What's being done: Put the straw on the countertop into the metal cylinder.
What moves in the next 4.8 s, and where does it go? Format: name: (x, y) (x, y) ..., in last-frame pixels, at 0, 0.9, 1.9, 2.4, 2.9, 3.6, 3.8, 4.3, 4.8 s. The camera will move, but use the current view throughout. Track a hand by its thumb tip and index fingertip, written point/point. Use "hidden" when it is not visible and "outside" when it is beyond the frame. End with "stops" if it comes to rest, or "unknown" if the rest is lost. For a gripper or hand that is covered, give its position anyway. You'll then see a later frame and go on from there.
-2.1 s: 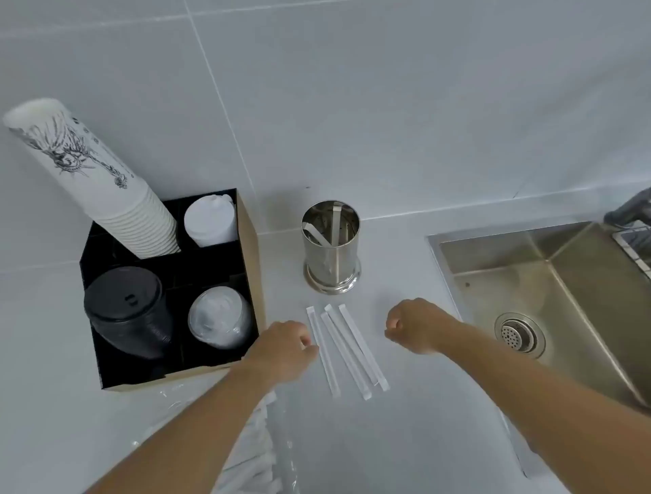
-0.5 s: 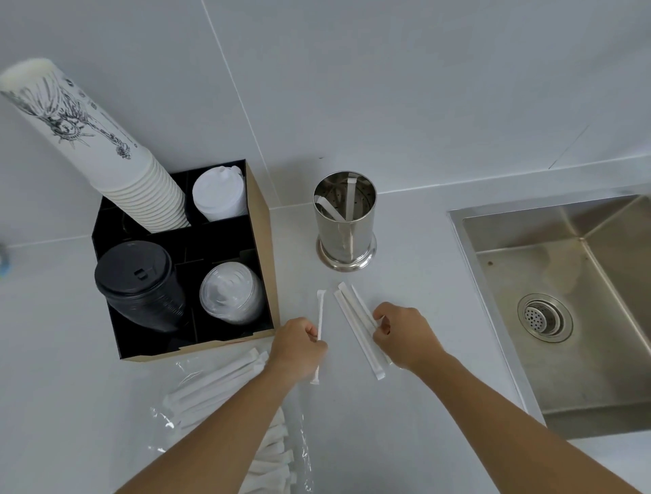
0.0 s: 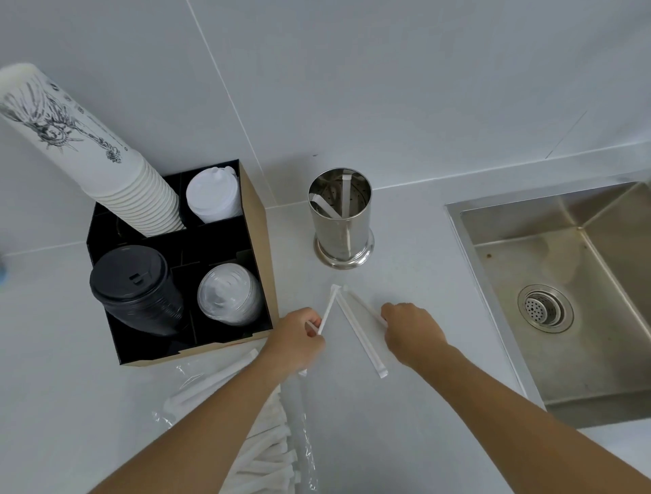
white paper-wrapped straws: (319, 330) (365, 351) (347, 332) (333, 217) (311, 165) (322, 192) (325, 202) (327, 202) (330, 208)
white paper-wrapped straws: (376, 320) (428, 316) (442, 279) (413, 197) (371, 149) (346, 177) (350, 185) (348, 179) (347, 202)
left hand: (317, 338)/(324, 333) (356, 330)/(361, 335) (348, 326)/(352, 325) (336, 222)/(342, 213) (317, 172)/(315, 162) (314, 186)/(317, 192) (316, 199)/(319, 199) (321, 201)/(327, 204) (317, 204)/(327, 214)
right hand: (400, 327)/(394, 328) (429, 333)/(417, 323) (435, 297)/(432, 284) (402, 214)/(404, 205) (367, 162)/(362, 155) (344, 172)/(341, 170) (353, 185)/(358, 181) (349, 171)/(339, 174) (353, 194)/(343, 204)

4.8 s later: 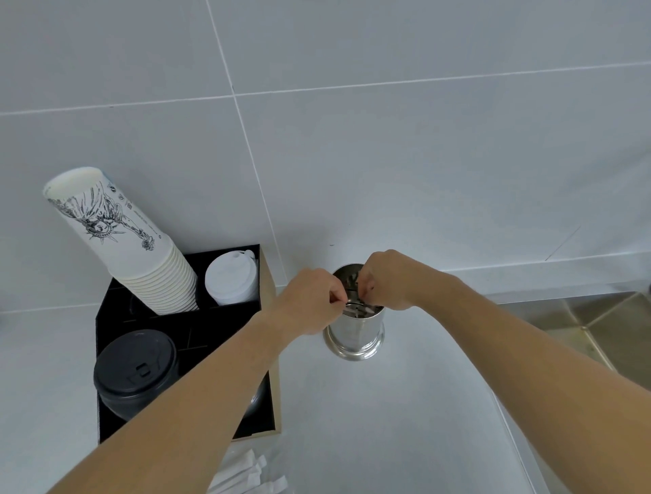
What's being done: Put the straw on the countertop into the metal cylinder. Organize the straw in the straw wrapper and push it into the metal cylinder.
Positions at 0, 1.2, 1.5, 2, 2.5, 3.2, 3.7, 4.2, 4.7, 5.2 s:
clear plastic bag: (246, 477) (246, 477) (246, 477) (246, 477) outside outside outside outside outside outside
large bundle of paper-wrapped straws: (246, 477) (246, 477) (246, 477) (246, 477) outside outside outside outside outside outside
left hand: (334, 299)/(344, 310) (237, 398)/(252, 396) (165, 483)/(184, 479) outside outside outside outside/(285, 478) outside (315, 475)/(323, 446) (335, 456)/(318, 423)
right hand: (370, 292)/(360, 302) (427, 338)/(408, 340) (399, 396)/(382, 398) outside/(320, 493) outside outside outside outside outside outside

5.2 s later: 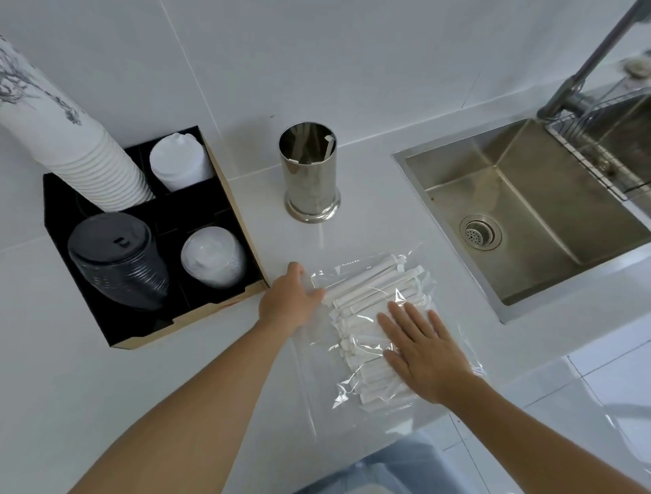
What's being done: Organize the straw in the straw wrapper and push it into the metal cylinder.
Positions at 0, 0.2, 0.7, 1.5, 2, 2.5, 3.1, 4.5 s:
large bundle of paper-wrapped straws: (382, 332) (380, 330) (382, 323) (381, 325) (382, 323) (381, 323) (383, 318) (386, 320)
left hand: (320, 287)/(300, 272) (315, 285)/(300, 273) (308, 283)/(303, 281) (308, 306)/(307, 295) (299, 282)/(299, 273) (296, 280)/(302, 287) (294, 280)/(296, 290) (278, 304)/(282, 305)
right hand: (388, 348)/(384, 309) (375, 342)/(377, 312) (341, 307)/(342, 278) (341, 308)/(343, 280) (342, 309)/(343, 281) (341, 309)/(343, 281) (318, 307)/(319, 277) (315, 332)/(326, 290)

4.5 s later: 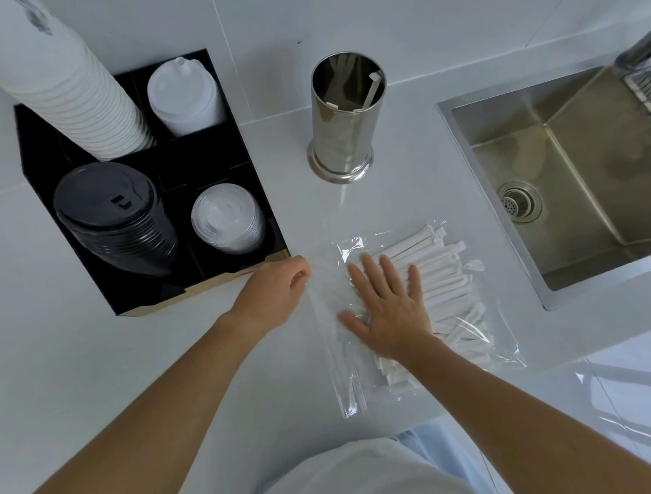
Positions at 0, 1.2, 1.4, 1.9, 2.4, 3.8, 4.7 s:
clear plastic bag: (407, 316) (403, 326) (398, 328) (390, 329) (392, 324) (416, 314) (437, 303)
large bundle of paper-wrapped straws: (429, 306) (429, 313) (429, 313) (429, 313) (429, 313) (429, 313) (456, 313)
left hand: (302, 277)/(306, 278) (299, 314)/(318, 300) (297, 316)/(303, 320) (285, 317)/(259, 292) (279, 332)/(271, 315) (375, 240)/(380, 244) (419, 229)/(425, 235)
right hand: (341, 309)/(354, 262) (369, 327)/(372, 285) (369, 326)/(371, 284) (370, 326)/(372, 285) (389, 326)/(387, 285) (457, 227)/(442, 225) (474, 227)/(481, 237)

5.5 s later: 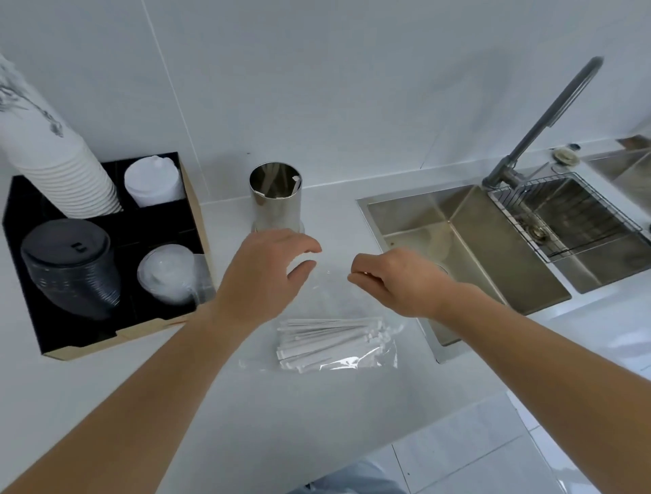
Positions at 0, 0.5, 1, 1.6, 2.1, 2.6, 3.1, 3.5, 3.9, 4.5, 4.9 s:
clear plastic bag: (315, 316) (299, 297) (298, 247) (323, 216) (309, 142) (338, 96) (367, 99) (378, 90) (346, 83) (322, 80) (310, 72)
large bundle of paper-wrapped straws: (333, 343) (319, 328) (323, 294) (318, 286) (299, 225) (325, 185) (375, 200) (395, 197) (382, 185) (328, 178) (314, 176)
left hand: (309, 262)/(313, 250) (321, 391)/(319, 393) (311, 296)/(329, 286) (291, 255)/(323, 242) (274, 194)/(294, 183) (298, 147)/(318, 139) (329, 152)/(351, 151) (336, 150)/(368, 153) (318, 148)/(352, 147) (302, 153)/(327, 146) (301, 154)/(320, 150)
right hand: (350, 270)/(363, 276) (341, 264)/(359, 273) (372, 185)/(397, 208) (383, 121)/(397, 159) (455, 61)/(450, 41) (431, 138)/(423, 161) (479, 95)/(457, 124) (480, 82)/(460, 112) (432, 62)/(421, 95) (393, 39)/(389, 75) (381, 31)/(376, 64)

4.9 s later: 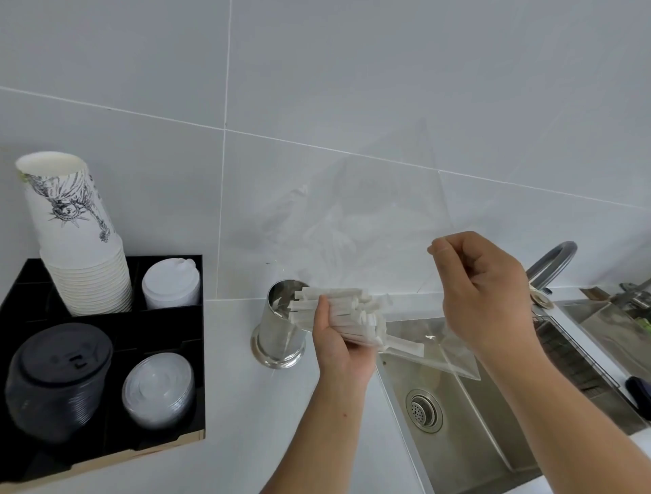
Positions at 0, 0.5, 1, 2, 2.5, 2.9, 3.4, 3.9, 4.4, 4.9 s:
clear plastic bag: (361, 239) (347, 229) (344, 221) (328, 199) (336, 209) (329, 215) (327, 208) (332, 184) (353, 190) (353, 178)
large bundle of paper-wrapped straws: (341, 316) (325, 304) (294, 301) (294, 294) (288, 297) (288, 297) (278, 290) stops
left hand: (332, 293)/(351, 292) (320, 283)/(341, 282) (314, 287)/(327, 289) (294, 278)/(311, 280) (302, 286)/(315, 287) (324, 290)/(325, 287) (301, 282)/(310, 280) (296, 279)/(315, 282) (319, 290)/(328, 284) (308, 281)/(319, 284)
right hand: (438, 240)/(432, 264) (424, 218)/(418, 239) (420, 193)/(416, 215) (376, 138)/(379, 161) (383, 150)/(385, 173) (380, 169)/(377, 188) (370, 167)/(372, 186) (404, 109)/(404, 133) (408, 136)/(405, 157) (416, 118)/(416, 140)

